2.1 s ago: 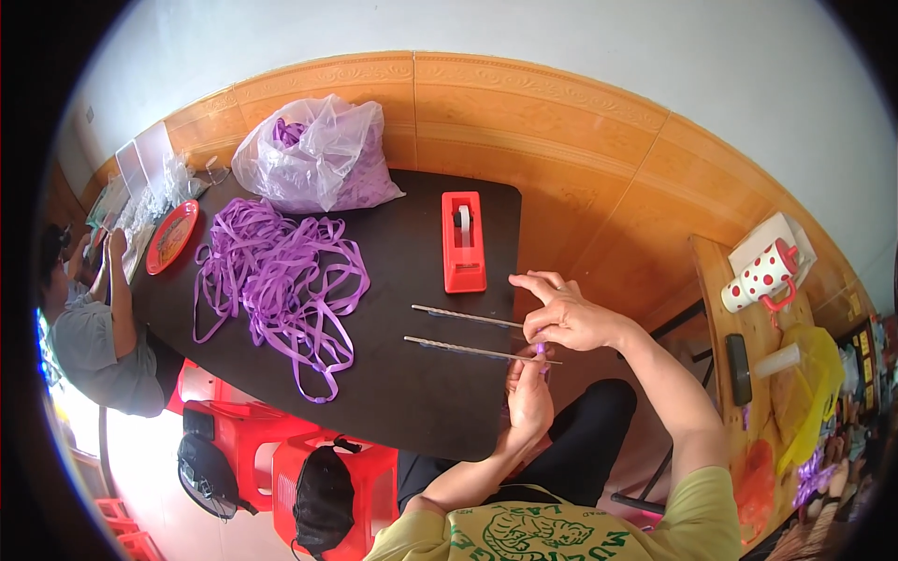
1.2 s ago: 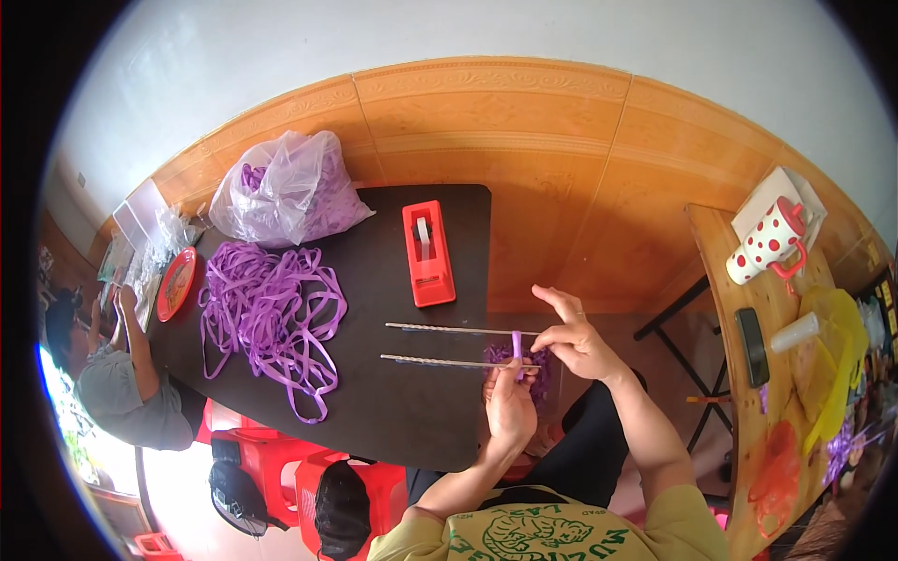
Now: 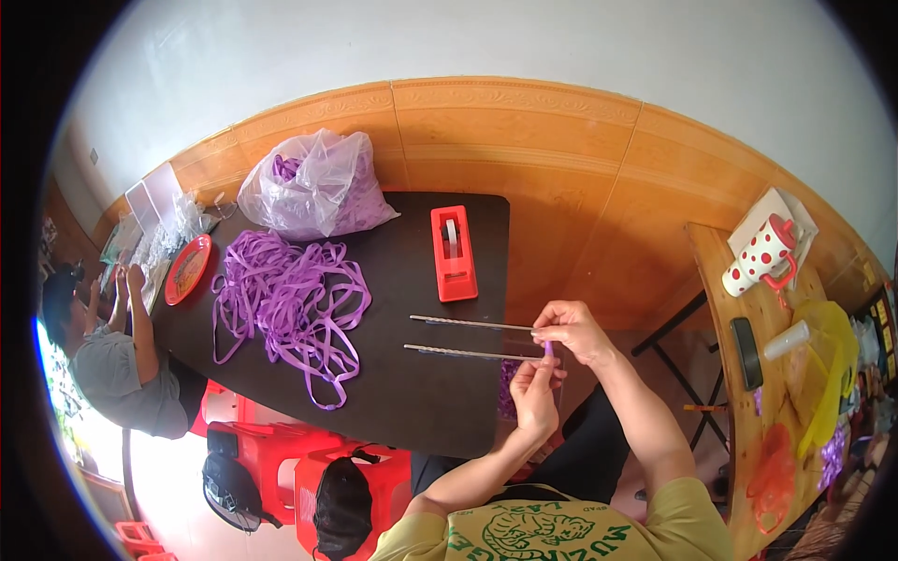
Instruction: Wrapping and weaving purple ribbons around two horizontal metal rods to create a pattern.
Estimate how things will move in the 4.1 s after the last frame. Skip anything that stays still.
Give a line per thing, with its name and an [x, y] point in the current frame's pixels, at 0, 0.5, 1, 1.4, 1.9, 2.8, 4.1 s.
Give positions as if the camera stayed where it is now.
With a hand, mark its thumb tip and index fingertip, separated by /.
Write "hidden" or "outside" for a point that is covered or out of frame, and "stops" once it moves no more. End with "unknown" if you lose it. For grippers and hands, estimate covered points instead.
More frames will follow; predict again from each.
long purple ribbon loop: hidden hidden [320, 369] [385, 342] [513, 399] [508, 396] [585, 395]
left hand: [546, 359]/[552, 364] [590, 468]/[592, 458] [344, 385]/[341, 374] [401, 368]/[407, 356] [507, 422]/[515, 394] [388, 372]/[393, 362] [564, 421]/[568, 400]
right hand: [538, 332]/[539, 329] [567, 346]/[567, 339] [586, 396]/[585, 392] [575, 382]/[571, 375] [554, 393]/[541, 380] [682, 404]/[650, 396] [584, 377]/[580, 372]

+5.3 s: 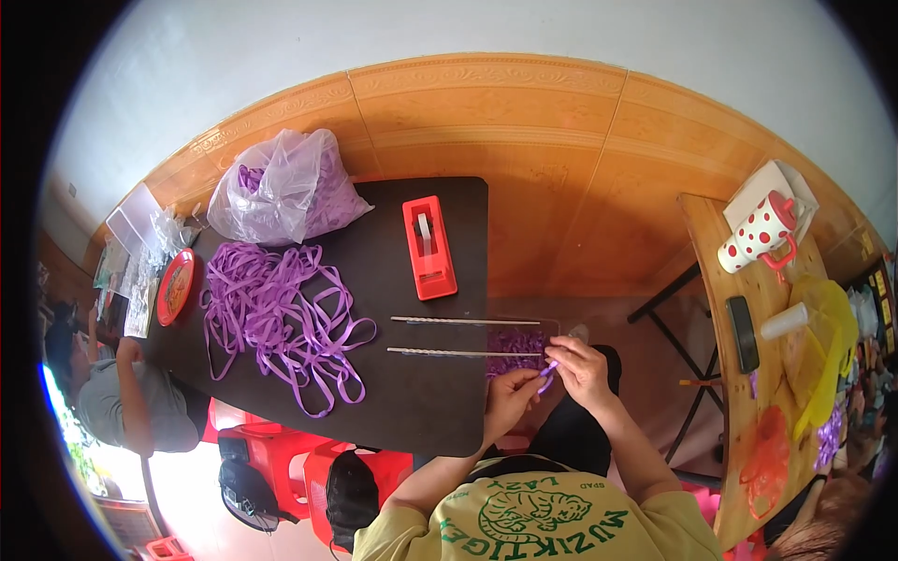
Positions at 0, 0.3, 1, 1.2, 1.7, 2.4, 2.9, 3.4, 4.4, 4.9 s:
long purple ribbon loop: [547, 373] [550, 353] [525, 339] [519, 339] [516, 346] [521, 358] [515, 360] stops
left hand: [542, 381]/[544, 378] [540, 371]/[545, 366] [524, 361]/[523, 361] [518, 361]/[518, 360] [518, 377]/[519, 375] [520, 406]/[507, 385] [518, 346]/[526, 338] [522, 362]/[531, 356] [519, 409]/[528, 412] [517, 412]/[524, 409]
right hand: [558, 361]/[552, 352] [557, 335]/[554, 319] [519, 321]/[511, 309] [506, 335]/[498, 326] [517, 360]/[504, 355] [518, 386]/[508, 386] [516, 421]/[507, 434] [511, 432]/[502, 434] [511, 356]/[514, 347] [512, 366]/[504, 365]

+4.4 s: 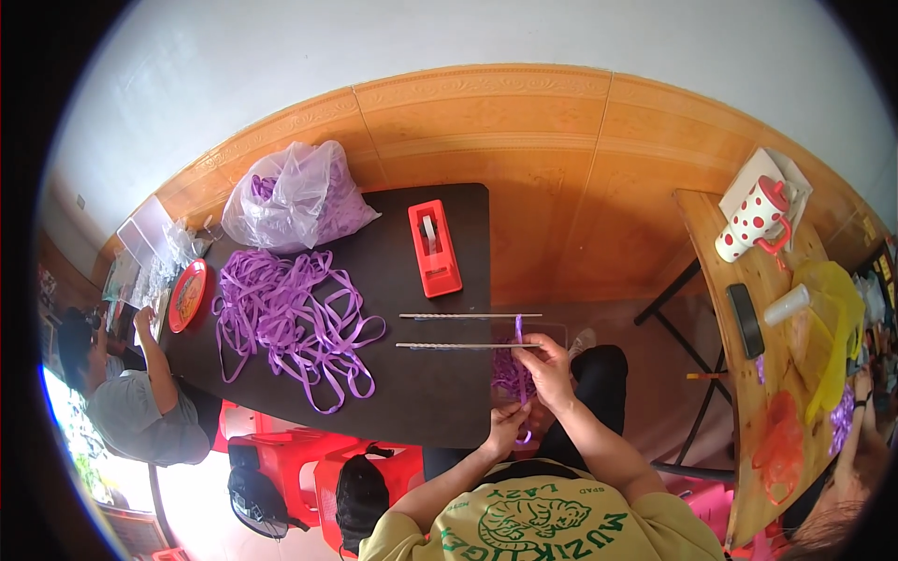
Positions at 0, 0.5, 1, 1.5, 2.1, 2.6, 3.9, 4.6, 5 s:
long purple ribbon loop: [521, 358] [520, 357] [532, 358] [536, 352] [526, 349] [527, 364] [524, 395] [528, 397] [529, 387]
left hand: [528, 406]/[537, 409] [525, 410]/[532, 407] [523, 398]/[518, 369] [518, 342]/[516, 327] [509, 345]/[515, 343] [520, 365]/[526, 362] [523, 401]/[533, 396] [529, 447]/[534, 443] [522, 442]/[521, 446]
right hand: [517, 351]/[519, 342] [518, 361]/[510, 361] [535, 385]/[526, 389] [537, 385]/[539, 398] [530, 378]/[532, 389] [539, 415]/[543, 416] [528, 487]/[521, 476] [536, 494]/[517, 485] [540, 485]/[524, 471]

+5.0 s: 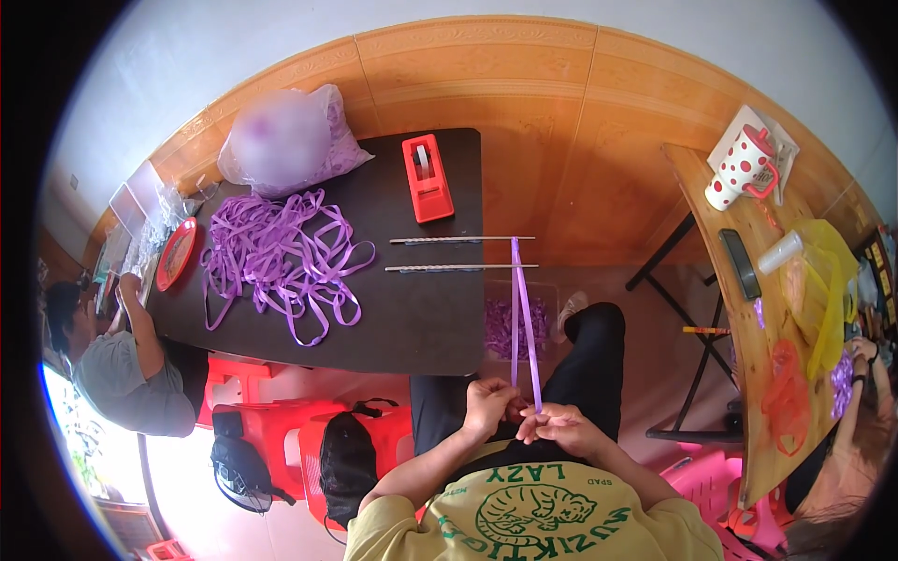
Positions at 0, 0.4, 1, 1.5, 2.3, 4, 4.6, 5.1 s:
long purple ribbon loop: [523, 325] [520, 315] [518, 318] [518, 318] [518, 318] [519, 317] [518, 276] [516, 270]
left hand: [517, 388]/[516, 394] [513, 391]/[513, 397] [517, 399]/[517, 400] [517, 401]/[518, 402] [516, 402]/[516, 404] [519, 407]/[519, 402] [509, 285]/[515, 275] [508, 267]/[513, 261]
right hand: [539, 431]/[521, 415] [544, 409]/[532, 383] [526, 399]/[521, 395] [523, 400]/[520, 399] [524, 395]/[516, 400] [519, 293]/[518, 299] [521, 293]/[522, 301] [519, 287]/[517, 293]

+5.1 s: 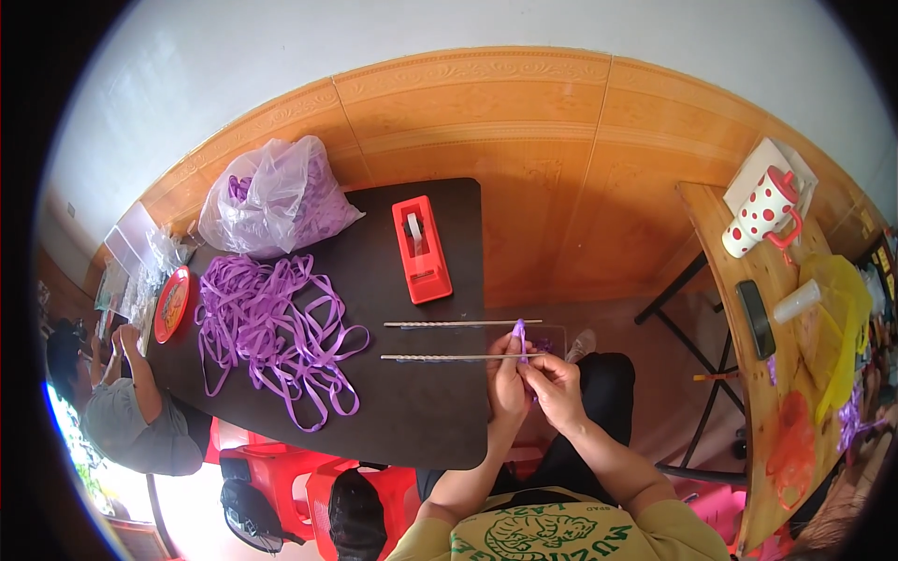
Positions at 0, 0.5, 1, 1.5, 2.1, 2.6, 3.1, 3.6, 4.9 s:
long purple ribbon loop: [521, 346] [514, 352] [512, 350] [517, 361] [518, 366] [517, 362] [522, 375] [517, 387] [517, 344]
left hand: [512, 343]/[517, 335] [506, 360]/[515, 343] [514, 368]/[520, 360] [518, 366]/[522, 361] [513, 365]/[522, 360] [525, 390]/[533, 388] [532, 420]/[543, 424] [516, 420]/[535, 420] [515, 329]/[501, 305]
right hand: [523, 367]/[521, 373] [516, 378]/[518, 383] [517, 387]/[518, 393] [523, 400]/[525, 405] [525, 410]/[527, 413] [561, 383]/[560, 374] [529, 393]/[523, 381] [524, 384]/[523, 376] [508, 315]/[501, 323]

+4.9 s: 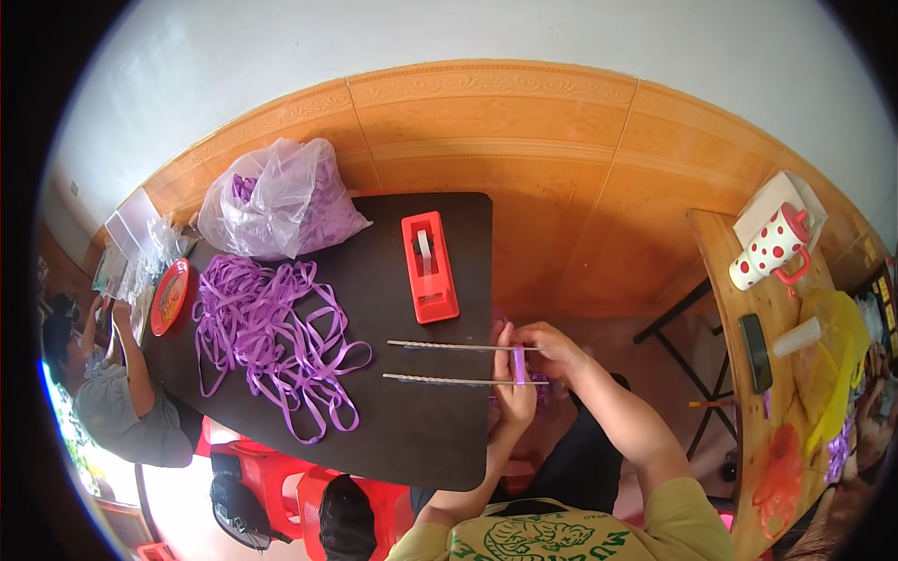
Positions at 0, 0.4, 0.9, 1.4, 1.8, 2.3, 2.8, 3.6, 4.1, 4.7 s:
long purple ribbon loop: [519, 366] [517, 363] [516, 361] [517, 369] [519, 379] [521, 398] [523, 342] [518, 367] stops
left hand: [519, 352]/[507, 327] [518, 354]/[523, 348] [516, 345]/[520, 342] [513, 400]/[526, 401] [518, 425]/[531, 429] [510, 453]/[530, 453] [529, 406]/[532, 396] [517, 354]/[514, 335] [519, 381]/[526, 373] [515, 386]/[518, 383]
right hand: [512, 336]/[505, 343] [512, 346]/[503, 354] [540, 354]/[537, 352] [544, 385]/[545, 378] [529, 417]/[520, 400] [523, 423]/[519, 414] [514, 321]/[518, 328] [507, 343]/[504, 350] [523, 369]/[518, 374] [549, 387]/[545, 391]

